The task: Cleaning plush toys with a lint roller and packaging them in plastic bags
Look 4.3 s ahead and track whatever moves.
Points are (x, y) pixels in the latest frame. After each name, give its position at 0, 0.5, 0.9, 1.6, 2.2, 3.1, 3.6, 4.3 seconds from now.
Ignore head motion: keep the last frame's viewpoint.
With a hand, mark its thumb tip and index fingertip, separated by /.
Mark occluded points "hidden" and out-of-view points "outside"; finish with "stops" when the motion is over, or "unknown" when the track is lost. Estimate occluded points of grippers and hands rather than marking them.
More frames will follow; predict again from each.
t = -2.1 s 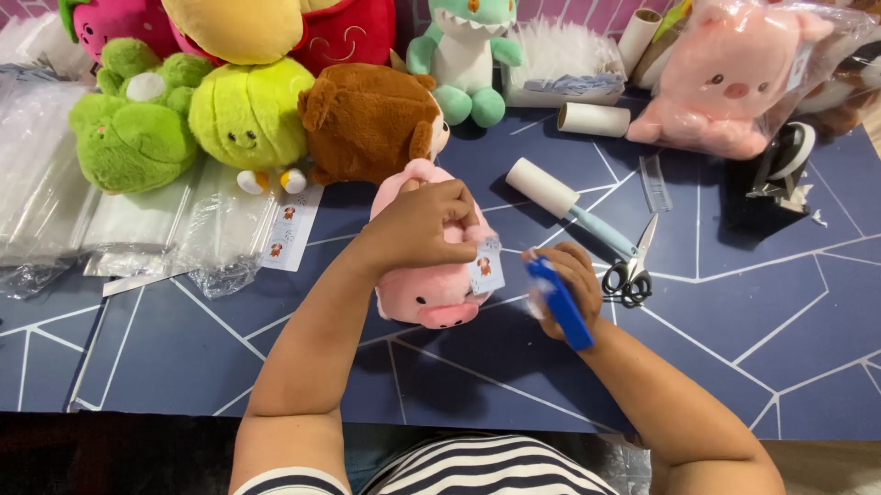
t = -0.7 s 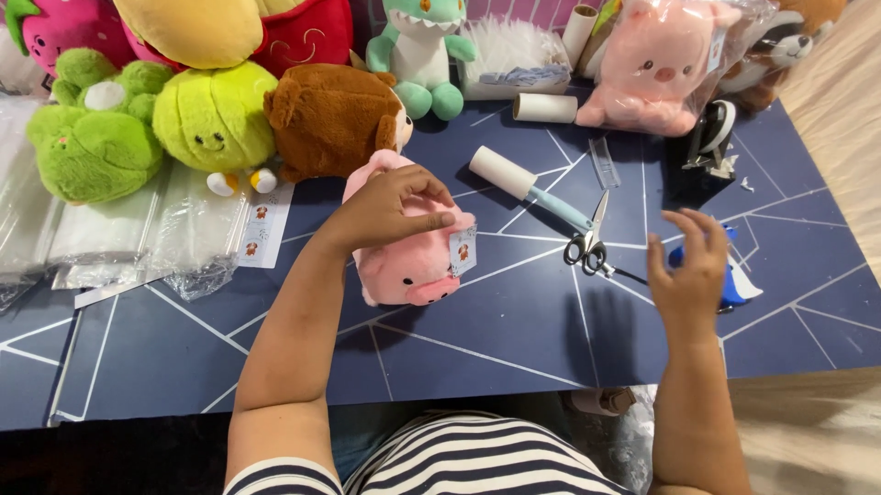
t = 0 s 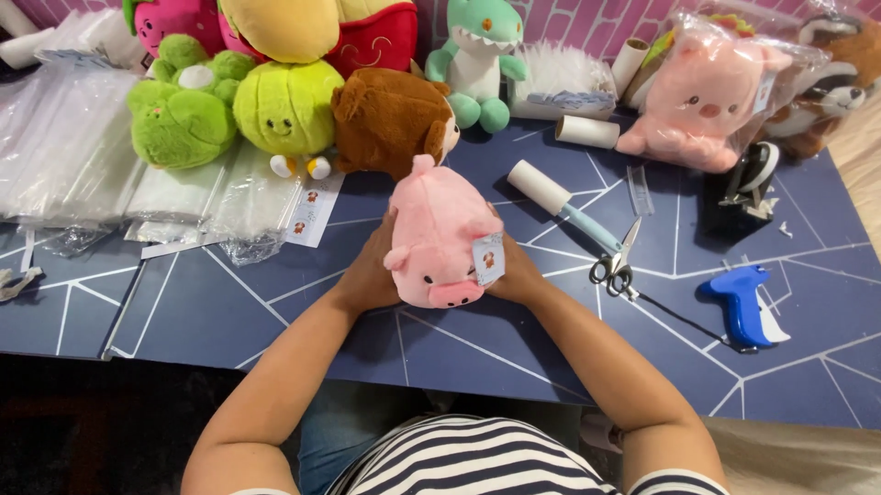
round pink winking pig plush: (440, 237) (458, 225) (450, 223) (449, 206) (453, 217) (455, 221) (460, 220) (470, 234)
clear plastic bag: hidden hidden hidden hidden (250, 206) (256, 209) (258, 222) (274, 221)
left hand: (440, 260)/(415, 201) (468, 237)/(454, 164) (411, 260)/(409, 197) (328, 231)/(311, 217) (264, 239)/(246, 230) (239, 243)/(237, 238) (244, 268)/(236, 263) (315, 268)/(305, 255)
right hand: (465, 266)/(470, 210) (490, 237)/(497, 198) (494, 253)/(500, 227) (500, 282)/(508, 270) (477, 251)/(487, 255) (485, 252)/(493, 267) (480, 266)/(496, 267) (311, 281)/(303, 238)

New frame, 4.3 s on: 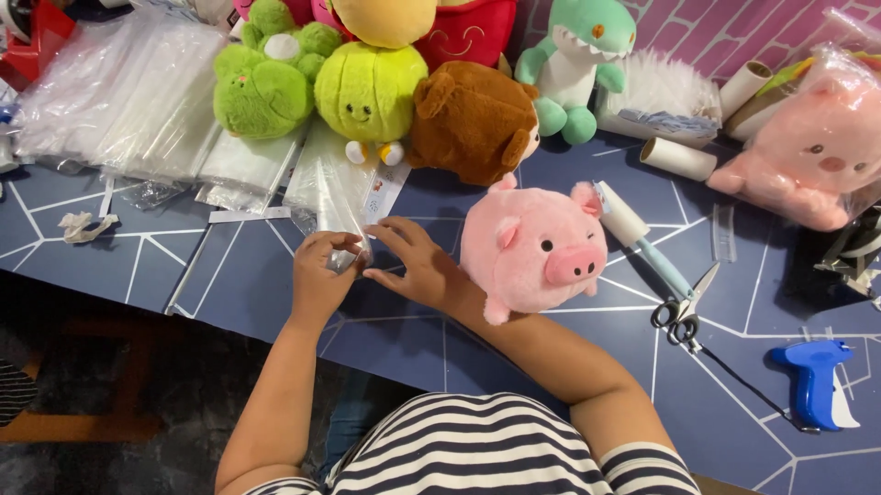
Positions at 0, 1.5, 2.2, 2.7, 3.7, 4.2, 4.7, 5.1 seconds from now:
round pink winking pig plush: (531, 250) (532, 241) (521, 247) (557, 299) (615, 298) (608, 304) (586, 300) (590, 294)
clear plastic bag: (335, 203) (429, 325) (404, 306) (381, 304) (347, 276) (343, 269) (350, 272) (386, 272)
left hand: (367, 256)/(360, 242) (328, 267)/(295, 214) (309, 247)/(310, 241) (313, 220)/(320, 228) (364, 274)/(346, 246) (447, 297)/(440, 277) (437, 282)/(445, 265) (475, 292)/(476, 271)
right hand: (363, 271)/(363, 228) (545, 310)/(536, 303) (516, 303)/(528, 215) (590, 375)/(616, 312) (641, 330)/(688, 281) (638, 341)/(679, 273) (609, 343)/(644, 282) (578, 321)/(616, 227)

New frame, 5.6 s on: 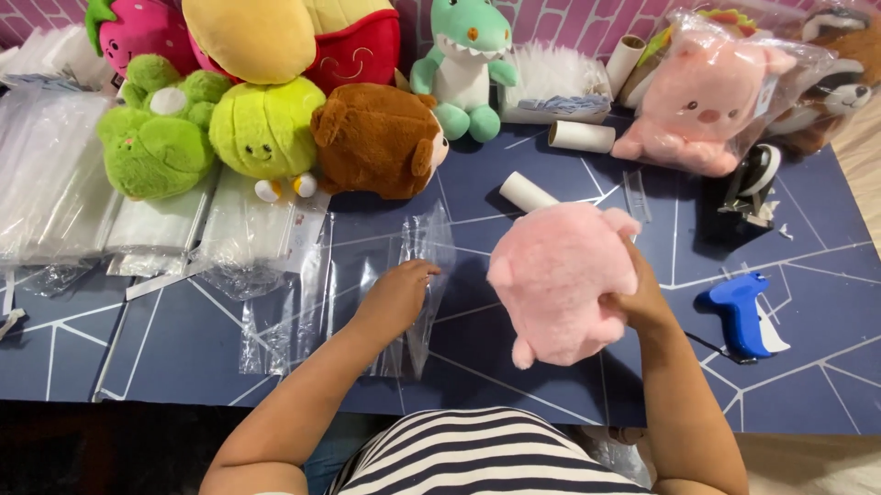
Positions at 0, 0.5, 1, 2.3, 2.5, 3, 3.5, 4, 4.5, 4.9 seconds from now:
round pink winking pig plush: (563, 282) (501, 325) (477, 336) (482, 338) (480, 341) (481, 309) (473, 221) (475, 226) (456, 232) (482, 234)
clear plastic bag: (347, 292) (364, 295) (362, 293) (454, 254) (461, 277) (474, 263) (474, 210) (471, 214) (452, 235) (482, 234)
left hand: (421, 279)/(437, 277) (450, 301)/(453, 280) (432, 332)/(443, 291) (414, 328)/(429, 319) (432, 361)/(427, 360) (442, 361)/(430, 308) (428, 258)/(419, 255) (440, 283)/(439, 274) (477, 335)/(455, 297) (517, 312)/(535, 289)
right hand: (587, 296)/(599, 221) (539, 342)/(502, 265) (443, 322)/(420, 272) (526, 322)/(529, 317) (544, 339)/(559, 334) (523, 363)/(529, 305) (498, 272)/(529, 229) (497, 279)/(534, 236) (485, 321)/(526, 229) (507, 284)/(531, 240)

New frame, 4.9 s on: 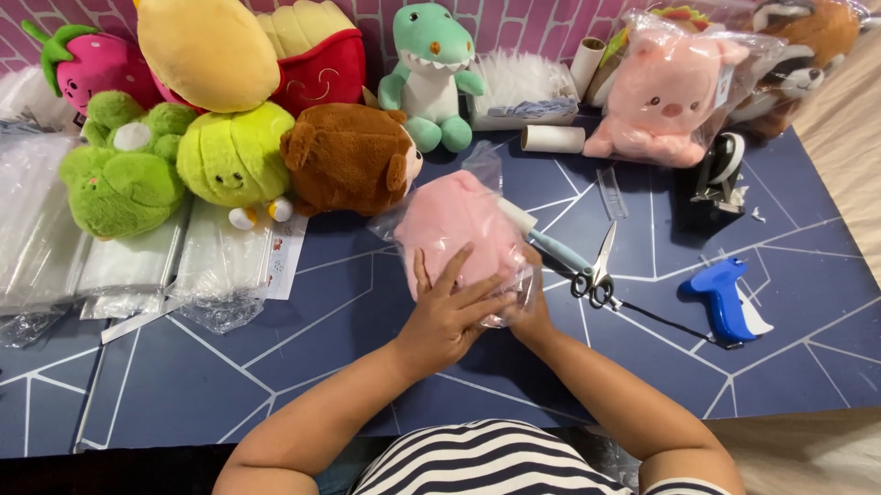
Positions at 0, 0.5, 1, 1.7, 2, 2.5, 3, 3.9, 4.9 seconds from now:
round pink winking pig plush: (458, 245) (458, 233) (467, 238) (469, 250) (478, 248) (480, 263) (480, 250) (472, 226) (455, 239)
clear plastic bag: (458, 245) (461, 260) (470, 260) (481, 269) (495, 265) (494, 271) (491, 267) (485, 250) (468, 261)
left hand: (498, 320)/(514, 296) (429, 276)/(400, 237) (464, 254)/(418, 220) (451, 264)/(399, 237) (430, 242)/(409, 225) (520, 256)/(509, 223) (508, 185)/(496, 131) (513, 323)/(539, 297) (412, 358)/(427, 353)
right hand: (488, 292)/(509, 246) (509, 301)/(508, 266) (489, 244)/(498, 209) (559, 374)/(542, 381) (530, 335)/(561, 287) (483, 315)/(536, 243) (488, 301)/(521, 245) (469, 308)/(514, 234) (561, 306)/(567, 293)

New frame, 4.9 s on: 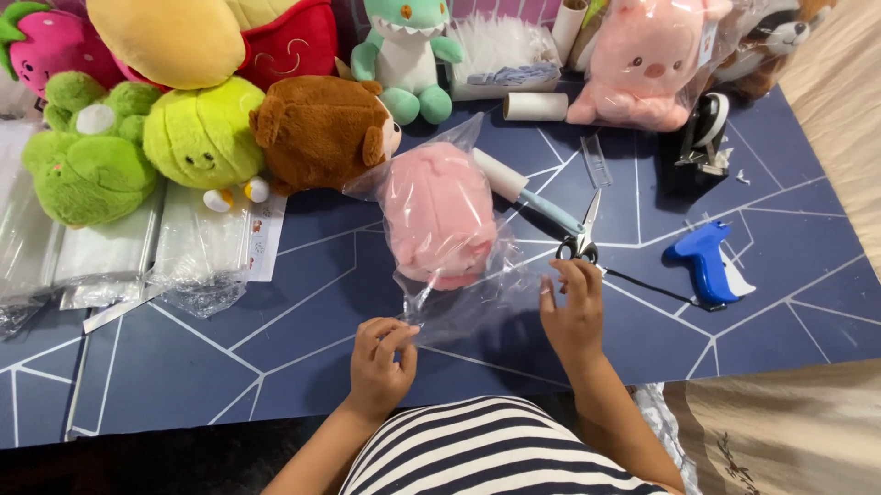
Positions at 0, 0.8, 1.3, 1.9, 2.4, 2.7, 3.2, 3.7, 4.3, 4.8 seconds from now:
round pink winking pig plush: (438, 214) (443, 225) (450, 226) (451, 215) (455, 161) (456, 151) stops
clear plastic bag: (452, 237) (449, 246) (457, 249) (456, 240) (464, 189) (463, 176) (463, 181) (460, 186) stops
left hand: (399, 335)/(413, 329) (386, 336)/(395, 322) (417, 330)/(430, 318) (407, 322)/(424, 316) (405, 275)/(422, 263) (414, 232)/(399, 220) (399, 267)/(403, 246) (394, 278)/(404, 256) (390, 279)/(405, 267) (389, 249)/(378, 267)
right hand: (547, 278)/(552, 264) (545, 304)/(521, 294) (474, 365)/(481, 365) (452, 316)/(443, 290) (455, 260)/(454, 226) (456, 256)/(450, 224) (507, 242)/(531, 246) (540, 244)/(540, 243) (529, 256)/(511, 231) (545, 233)/(537, 232)

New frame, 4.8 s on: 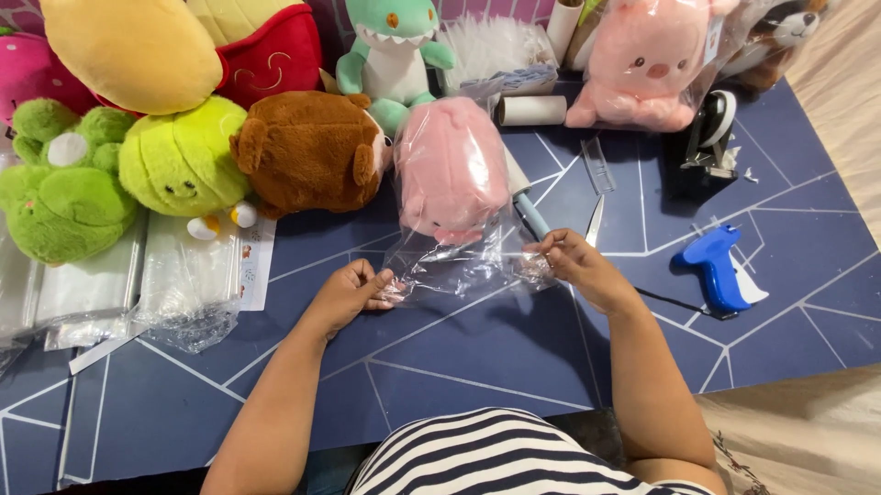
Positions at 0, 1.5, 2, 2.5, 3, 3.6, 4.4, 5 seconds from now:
left hand: (387, 271)/(377, 289) (394, 292)/(392, 266) (383, 277)/(379, 262) (388, 272)/(375, 245) (401, 279)/(384, 251) (398, 275)/(347, 231) (394, 280)/(373, 239) (389, 284)/(379, 239)
right hand: (549, 248)/(541, 245) (545, 264)/(540, 251) (541, 261)/(543, 230) (544, 256)/(550, 218) (533, 261)/(549, 223) (533, 258)/(558, 219) (534, 266)/(562, 212) (544, 261)/(554, 219)

